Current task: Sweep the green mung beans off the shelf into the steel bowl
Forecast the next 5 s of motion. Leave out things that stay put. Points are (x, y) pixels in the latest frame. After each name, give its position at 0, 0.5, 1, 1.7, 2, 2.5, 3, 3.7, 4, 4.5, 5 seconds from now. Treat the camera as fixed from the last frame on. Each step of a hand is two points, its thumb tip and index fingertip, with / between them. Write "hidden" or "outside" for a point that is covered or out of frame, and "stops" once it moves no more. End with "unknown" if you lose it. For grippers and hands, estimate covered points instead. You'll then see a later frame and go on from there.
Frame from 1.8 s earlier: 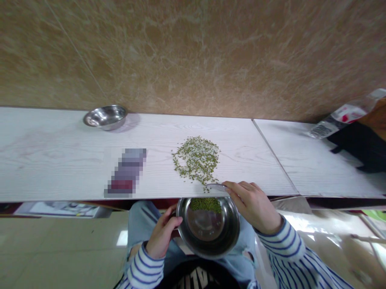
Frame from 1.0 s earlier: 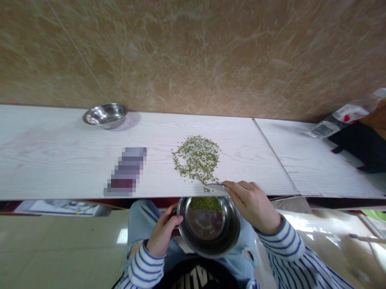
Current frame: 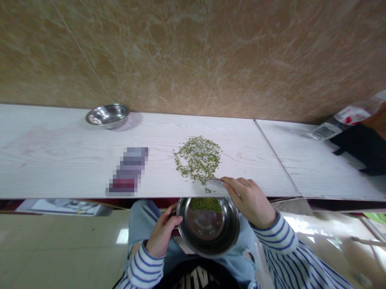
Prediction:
large steel bowl: (208, 227) (208, 227) (208, 226) (207, 225) (206, 225) (205, 225) stops
small metal knife: (217, 183) (216, 185) (215, 185) (211, 184) (207, 183) (205, 184) (197, 178) (199, 184) (201, 185) (213, 186) (212, 187)
left hand: (183, 215)/(183, 205) (183, 215)/(183, 204) (183, 215)/(183, 205) (181, 215)/(182, 205) (180, 215)/(181, 204) (179, 216)/(180, 205) (175, 216)/(175, 205) (174, 215)/(175, 205) (175, 215)/(176, 204) stops
right hand: (227, 185)/(220, 180) (226, 187)/(219, 183) (224, 188)/(217, 184) (219, 186)/(212, 182) (217, 185)/(210, 180) (214, 184)/(207, 180) (204, 182)/(198, 177) (208, 183)/(201, 181) (210, 185)/(204, 183) (223, 188)/(217, 183) (222, 189)/(216, 185)

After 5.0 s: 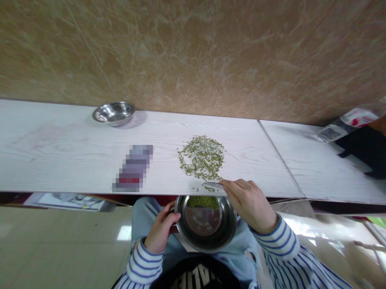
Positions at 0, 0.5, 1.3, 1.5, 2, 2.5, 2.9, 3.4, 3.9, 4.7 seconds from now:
small metal knife: (216, 185) (216, 186) (206, 188) (204, 190) (212, 193) (211, 182) (203, 167) (202, 173) (203, 177) (205, 183)
right hand: (226, 187)/(219, 183) (226, 189)/(220, 185) (214, 192)/(209, 187) (213, 192)/(207, 188) (222, 196)/(216, 191) (220, 185)/(214, 180) (212, 171)/(206, 168) (210, 175)/(204, 174) (211, 179)/(204, 178) (214, 186)/(207, 184)

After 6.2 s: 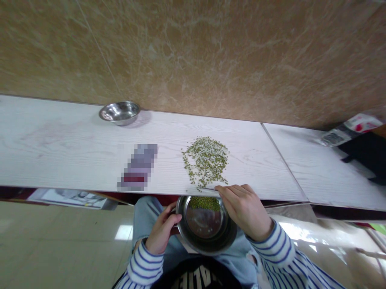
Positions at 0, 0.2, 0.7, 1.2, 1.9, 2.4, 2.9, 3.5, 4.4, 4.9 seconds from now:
small metal knife: (211, 190) (210, 189) (209, 185) (208, 188) (207, 188) (207, 190) (208, 184) stops
right hand: (221, 194)/(213, 189) (219, 192)/(212, 187) (219, 187)/(213, 184) (218, 193)/(210, 188) (217, 190)/(210, 187) (218, 191)/(210, 188) (217, 186)/(212, 182) stops

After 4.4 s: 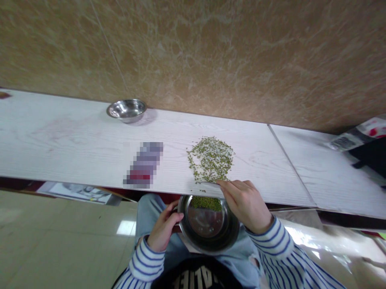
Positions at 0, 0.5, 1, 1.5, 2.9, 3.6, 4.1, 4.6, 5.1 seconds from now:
large steel bowl: (209, 223) (208, 222) (207, 222) (206, 222) (206, 222) (205, 222) (203, 220) stops
small metal knife: (212, 185) (210, 185) (209, 184) (209, 180) (209, 178) (208, 181) (207, 181) (205, 182) (199, 185)
left hand: (184, 213)/(184, 202) (183, 212)/(184, 202) (182, 212)/(183, 202) (181, 212)/(182, 201) (181, 212)/(181, 202) (181, 212)/(181, 201) (178, 211)/(178, 200) stops
right hand: (223, 187)/(216, 183) (222, 187)/(215, 183) (219, 186)/(213, 182) (219, 183)/(213, 179) (218, 182)/(213, 178) (217, 183)/(211, 179) (216, 184)/(210, 181) (214, 184)/(207, 180) (208, 187)/(202, 184)

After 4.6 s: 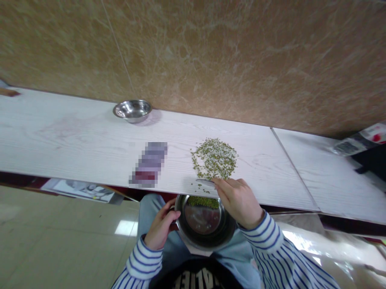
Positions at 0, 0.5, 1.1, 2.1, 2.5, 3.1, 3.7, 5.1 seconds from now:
large steel bowl: (206, 221) (204, 221) (209, 224) (214, 225) (214, 224) (215, 224) (215, 225) (219, 226)
small metal knife: (209, 183) (203, 186) (207, 196) (223, 185) (227, 177) (230, 172) (233, 174) (235, 177)
left hand: (181, 211)/(181, 201) (179, 211)/(179, 200) (185, 212)/(185, 202) (189, 212)/(189, 202) (191, 211)/(190, 202) (190, 211)/(190, 202) (191, 211)/(191, 202) (195, 211)/(195, 202)
right hand: (218, 186)/(211, 182) (212, 188)/(206, 185) (218, 195)/(211, 194) (233, 187)/(227, 183) (234, 179)/(229, 176) (238, 177)/(233, 172) (242, 179)/(237, 174) (244, 182)/(238, 178)

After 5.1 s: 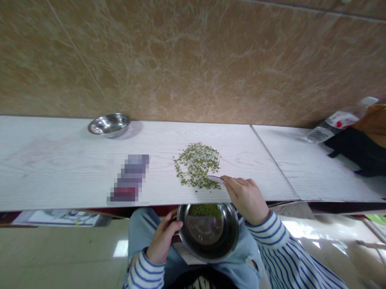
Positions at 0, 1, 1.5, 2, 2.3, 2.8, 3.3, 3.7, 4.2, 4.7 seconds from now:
small metal knife: (218, 179) (220, 192) (217, 196) (218, 192) (222, 196) (223, 197) (223, 198) (226, 199) stops
right hand: (226, 183)/(221, 180) (229, 197)/(222, 193) (229, 200)/(219, 195) (229, 195)/(221, 191) (234, 198)/(225, 194) (235, 200)/(226, 195) (235, 201)/(227, 196) (238, 203)/(230, 198) stops

